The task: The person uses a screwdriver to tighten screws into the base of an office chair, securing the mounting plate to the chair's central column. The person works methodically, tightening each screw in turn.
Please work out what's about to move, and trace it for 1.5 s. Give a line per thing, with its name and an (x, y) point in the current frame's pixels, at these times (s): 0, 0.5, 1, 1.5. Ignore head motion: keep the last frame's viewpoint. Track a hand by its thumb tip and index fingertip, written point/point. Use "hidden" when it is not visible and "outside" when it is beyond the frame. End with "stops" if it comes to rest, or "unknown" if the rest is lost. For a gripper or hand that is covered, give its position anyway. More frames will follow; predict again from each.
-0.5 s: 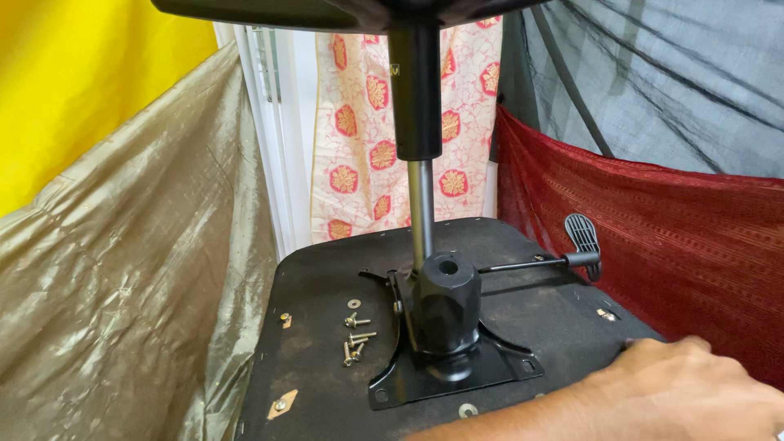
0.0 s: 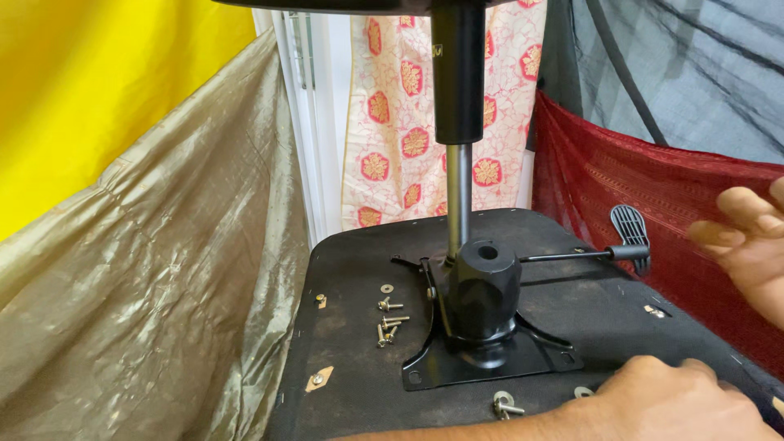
screwdriver with long metal shaft: hidden (718, 433) (732, 328) hidden
left hand: outside (700, 433)/(685, 421) (637, 301)/(595, 291) outside/(702, 435)

